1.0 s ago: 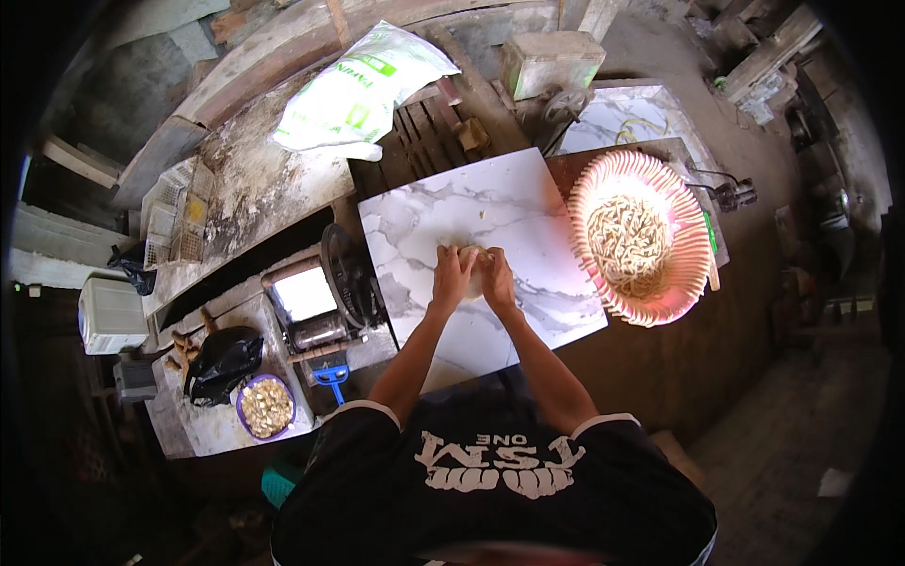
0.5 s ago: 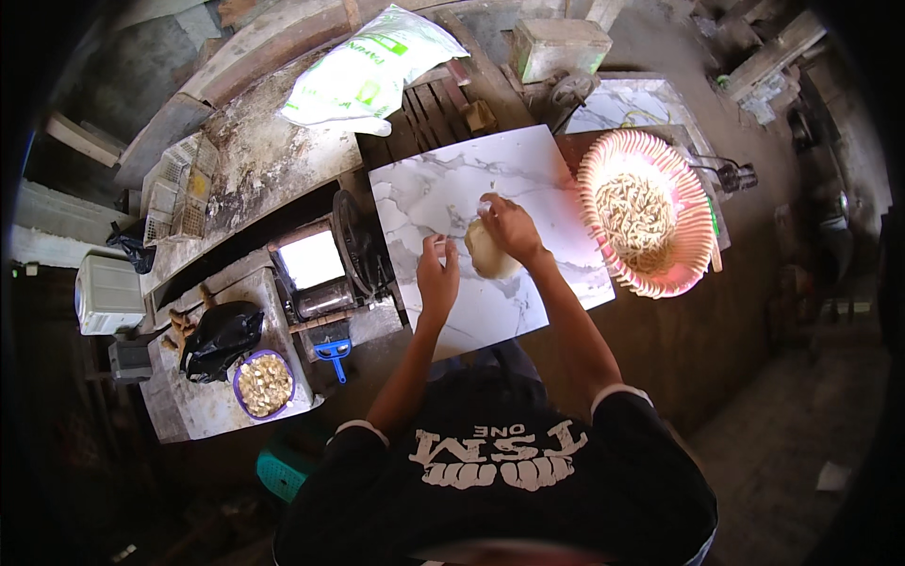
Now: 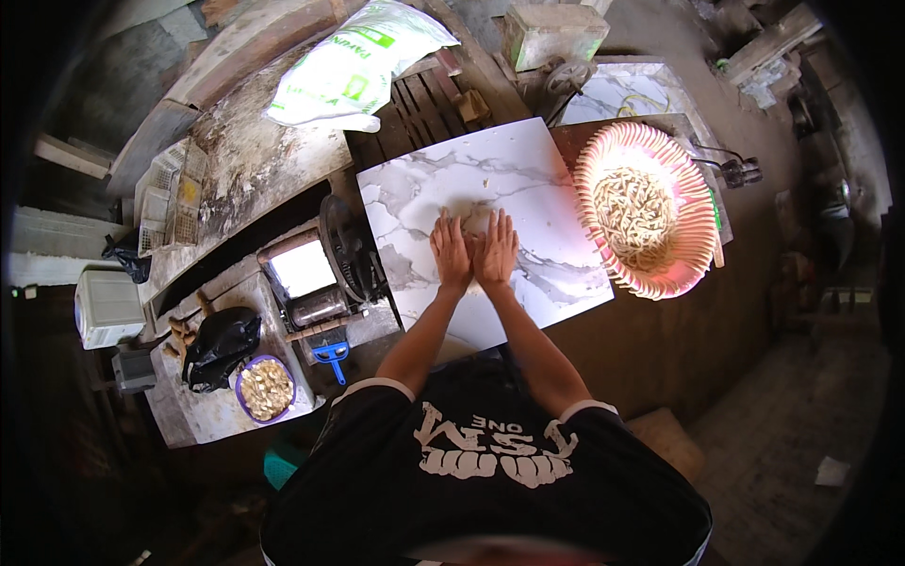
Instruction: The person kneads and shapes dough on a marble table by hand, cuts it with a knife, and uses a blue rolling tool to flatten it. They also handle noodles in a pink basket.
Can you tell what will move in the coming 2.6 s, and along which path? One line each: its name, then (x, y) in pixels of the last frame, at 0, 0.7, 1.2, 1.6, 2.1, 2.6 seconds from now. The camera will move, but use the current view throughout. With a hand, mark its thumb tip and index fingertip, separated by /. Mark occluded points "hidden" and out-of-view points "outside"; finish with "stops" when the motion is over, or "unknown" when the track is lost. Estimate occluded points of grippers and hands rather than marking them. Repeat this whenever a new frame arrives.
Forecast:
ball of dough: (475, 241) (470, 261) stops
wooden rolling pin: (713, 231) (713, 231) (713, 231) (648, 210) (716, 250) (575, 301)
left hand: (463, 237)/(453, 222) (440, 241)/(432, 227) (578, 266)/(575, 265) (593, 266)/(594, 257) (607, 268)/(634, 236) (506, 285)/(504, 256)
right hand: (483, 241)/(496, 218) (492, 239)/(497, 222) (604, 272)/(606, 273) (597, 251)/(613, 244) (640, 297)/(639, 295) (535, 268)/(547, 267)

